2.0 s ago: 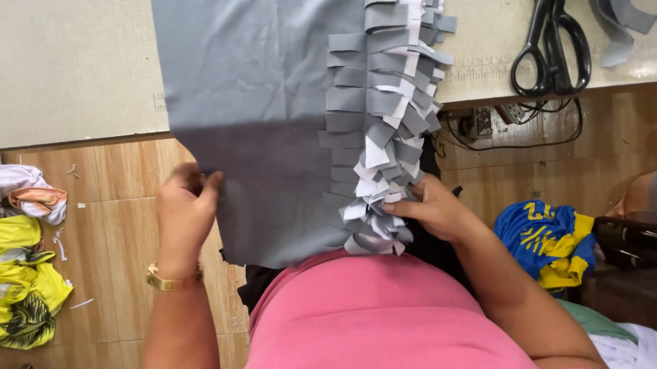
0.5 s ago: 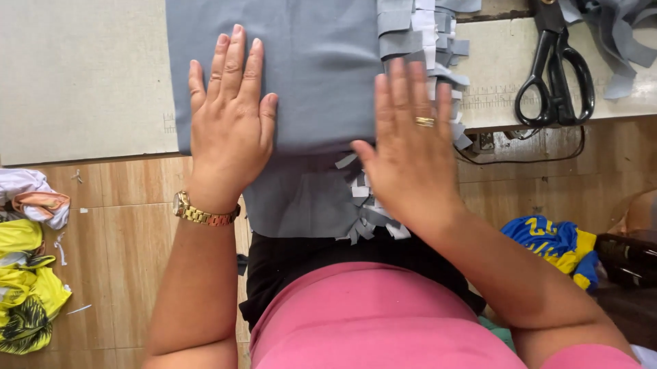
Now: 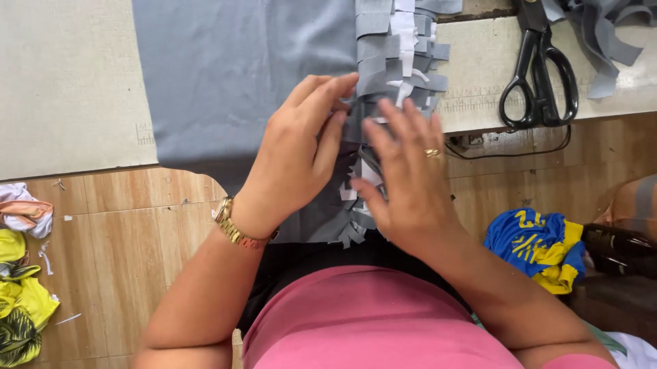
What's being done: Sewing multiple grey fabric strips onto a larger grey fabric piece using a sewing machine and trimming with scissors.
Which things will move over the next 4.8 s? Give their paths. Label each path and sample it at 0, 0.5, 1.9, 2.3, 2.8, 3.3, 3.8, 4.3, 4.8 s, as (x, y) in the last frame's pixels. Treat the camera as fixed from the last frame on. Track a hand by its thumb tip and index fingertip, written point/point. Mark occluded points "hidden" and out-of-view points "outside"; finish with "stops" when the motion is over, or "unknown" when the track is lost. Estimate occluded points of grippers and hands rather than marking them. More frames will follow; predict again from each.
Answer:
large grey fabric piece with fringe: (285, 106) (290, 92) (280, 82) (283, 71) (287, 82) (292, 82) stops
long grey fabric strip: hidden hidden hidden hidden hidden (634, 31) (341, 102) (301, 82) (286, 59)
bunch of grey fabric strips: (601, 26) (601, 26) outside outside outside outside stops
left hand: (337, 111)/(351, 77) (347, 88)/(361, 66) (409, 113)/(423, 61) (438, 228)/(456, 204) (349, 156)/(331, 100) (434, 216)/(411, 115) (233, 120)/(269, 132) (154, 80)/(204, 82) (299, 104)/(282, 47)
right hand: (353, 174)/(370, 122) (393, 176)/(396, 153) (598, 45)/(620, 33) outside unknown

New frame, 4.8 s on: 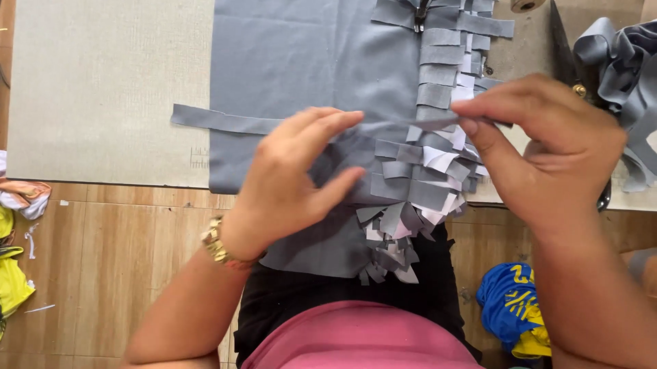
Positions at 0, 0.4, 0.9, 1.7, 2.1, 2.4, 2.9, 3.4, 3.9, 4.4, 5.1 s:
long grey fabric strip: (359, 127) (352, 136) (331, 139) (324, 23) (309, 35) (306, 35) (300, 33) (296, 37) (274, 32) (276, 25) (296, 39)
left hand: (361, 167)/(360, 118) (339, 135)/(341, 132) unknown
right hand: (462, 108)/(461, 106) (472, 102)/(477, 85) (458, 172)/(456, 152) (441, 42)/(440, 36) (447, 56)/(438, 41) (449, 55)/(451, 53) (448, 64)/(450, 60) (444, 48)/(447, 47) (437, 44)/(452, 45) (467, 8)/(491, 9) (443, 81)/(433, 44)

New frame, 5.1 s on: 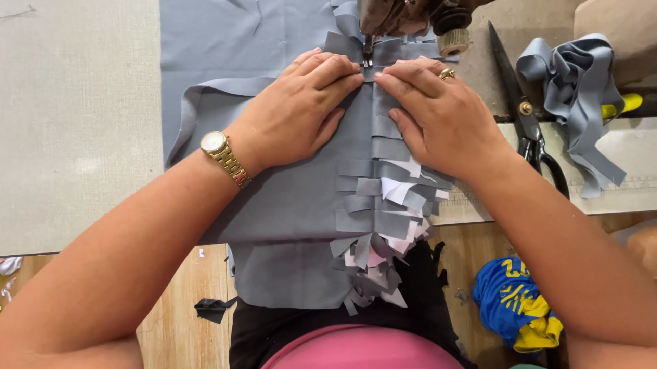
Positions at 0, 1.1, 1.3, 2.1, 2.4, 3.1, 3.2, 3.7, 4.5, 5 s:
black tailor scissors: (528, 123) (528, 123) (528, 123) (528, 123) (528, 123) (434, 200) (409, 189) (374, 152) (409, 170) (537, 144)
long grey fabric strip: (244, 86) (243, 85) (245, 84) (236, 73) (217, 77) (197, 83) (196, 85) (195, 88) stops
left hand: (344, 111)/(365, 78) (343, 99)/(366, 72) (345, 98)/(366, 71) (342, 87)/(366, 63) (303, 67)/(319, 56) (292, 44)/(301, 36) (290, 41)/(300, 35) (283, 52)/(301, 44) (271, 49)/(289, 44) (258, 53)/(286, 34)
right hand: (395, 110)/(379, 78) (393, 102)/(384, 66) (394, 99)/(384, 64) (397, 96)/(385, 59) (517, 187)/(541, 158) (523, 260)/(461, 244) (504, 234)/(429, 227) (419, 184)/(398, 205) (439, 213)/(430, 217) (512, 192)/(542, 185)

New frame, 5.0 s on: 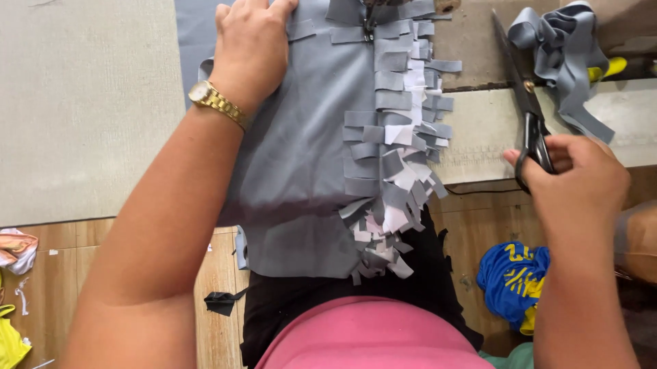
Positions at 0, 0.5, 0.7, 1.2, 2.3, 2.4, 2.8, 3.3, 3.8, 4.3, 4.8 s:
black tailor scissors: (532, 108) (525, 91) stops
long grey fabric strip: (208, 67) (204, 84) (200, 81) (200, 78) (227, 116) (329, 120) (348, 44) (343, 51) (290, 51) (354, 49) (288, 47)
left hand: (268, 31)/(294, 13) (238, 124)/(252, 80) (233, 117)/(252, 83) (244, 116)/(252, 83) (339, 126)/(354, 103) (362, 124)/(377, 103) (338, 39)/(339, 30) (329, 46)/(324, 27) (360, 92)/(367, 55) (330, 52)/(328, 65) (358, 78)/(369, 53)
right hand: (510, 154)/(538, 145) (298, 251)/(302, 186) (309, 185)/(334, 123) (405, 176)/(447, 112) (389, 148)/(377, 91) (377, 134)/(369, 100) (400, 40)/(407, 45) (404, 34)/(418, 38) (387, 92)/(388, 71) (390, 90)/(388, 77) (390, 92)/(392, 82)

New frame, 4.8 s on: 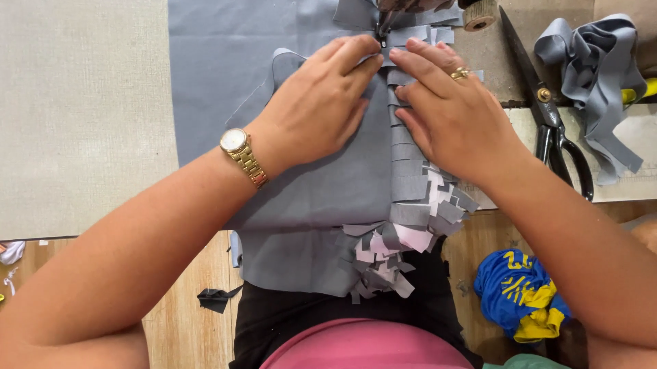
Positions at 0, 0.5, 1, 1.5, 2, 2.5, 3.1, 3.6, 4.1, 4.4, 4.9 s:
black tailor scissors: (546, 112) (546, 112) (546, 112) (546, 112) (546, 112) (546, 112) (547, 116) (493, 179) (385, 134) (380, 132) (524, 167)
long grey fabric strip: (287, 55) (279, 64) (277, 63) (277, 53) (276, 38) (324, 37) (313, 35) (300, 28) (297, 29) (297, 32) (286, 36)
left hand: (364, 93)/(378, 66) (362, 112)/(377, 64) (358, 108)/(375, 59) (354, 100)/(376, 56) (352, 86)/(376, 44) (312, 38)/(306, 30) (301, 43)/(302, 23) (286, 14)/(278, 16) (279, 13)/(280, 9) (275, 22)/(281, 14) (264, 28)/(264, 23)
right hand: (398, 108)/(402, 97) (403, 110)/(406, 95) (403, 110)/(403, 85) (405, 103)/(405, 83) (406, 93)/(406, 74) (376, 161)/(345, 148) (541, 185)/(566, 157) (560, 249)/(514, 211) (454, 158)/(401, 192) (423, 159)/(398, 186) (516, 206)/(537, 198)

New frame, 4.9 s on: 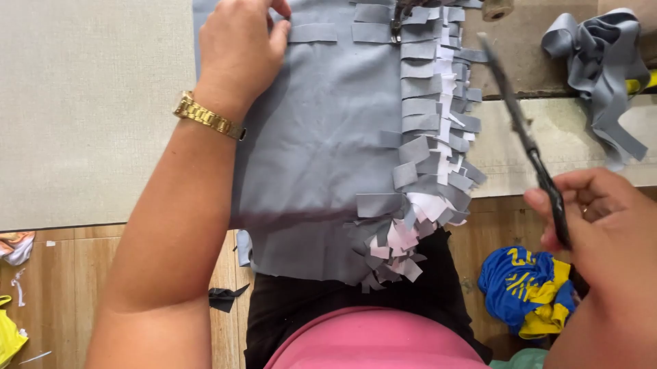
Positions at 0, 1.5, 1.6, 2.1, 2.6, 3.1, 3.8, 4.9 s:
black tailor scissors: (535, 156) (557, 99) stops
long grey fabric strip: (303, 33) (371, 66) (370, 63) (372, 51) (386, 48) (400, 51) (401, 46) (377, 33)
left hand: (282, 26)/(283, 21) (349, 54)/(363, 58) (346, 48)/(359, 51) (336, 44)/(346, 39) (375, 96)/(391, 66) (378, 93)/(397, 55) (374, 88)/(397, 52) (343, 27)/(336, 10)
right hand: (528, 193)/(547, 186) (421, 64)/(414, 58) (423, 59)/(423, 63) (416, 50)/(437, 61) (441, 51)/(455, 43) (410, 98)/(408, 71) (410, 93)/(411, 68) (520, 133)/(534, 104)

